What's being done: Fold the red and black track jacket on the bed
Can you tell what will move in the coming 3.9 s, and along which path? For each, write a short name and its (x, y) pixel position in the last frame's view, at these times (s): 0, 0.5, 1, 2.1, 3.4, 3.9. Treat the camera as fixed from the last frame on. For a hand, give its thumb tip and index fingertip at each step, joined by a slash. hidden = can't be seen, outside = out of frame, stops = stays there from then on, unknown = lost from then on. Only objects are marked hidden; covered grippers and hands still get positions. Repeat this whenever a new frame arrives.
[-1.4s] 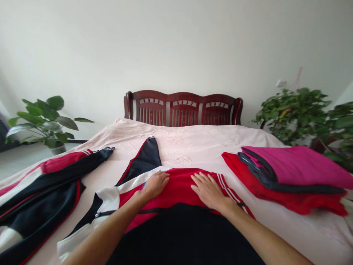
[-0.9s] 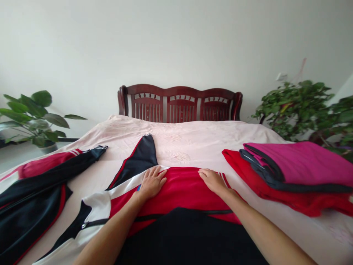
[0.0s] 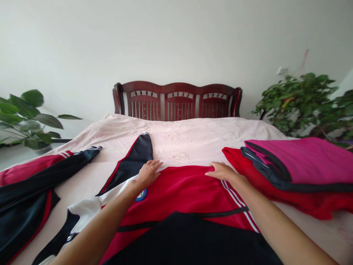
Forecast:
red and black track jacket: (172, 217) (171, 220) (172, 222) (168, 227) (163, 231) (164, 236)
left hand: (158, 173)/(163, 163) (153, 175)/(156, 177) (147, 172)/(149, 169) (132, 195)/(134, 197) (106, 215)/(128, 197) (116, 207)/(112, 211)
right hand: (206, 173)/(210, 168) (218, 179)/(214, 183) (200, 197)/(192, 190) (192, 194)/(182, 179) (154, 154)/(153, 153) (204, 175)/(206, 170)

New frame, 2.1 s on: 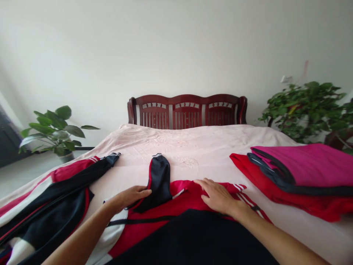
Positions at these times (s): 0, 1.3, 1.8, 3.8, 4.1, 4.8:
red and black track jacket: (185, 221) (182, 223) (182, 227) (184, 233) (187, 234) (187, 233)
left hand: (154, 191)/(155, 194) (138, 204)/(152, 193) (143, 200)/(139, 205) (152, 238)/(163, 239) (142, 215)/(151, 212) (138, 186)/(139, 186)
right hand: (204, 194)/(194, 181) (169, 158)/(168, 158) (214, 177)/(216, 173) (232, 179)/(233, 171) unknown

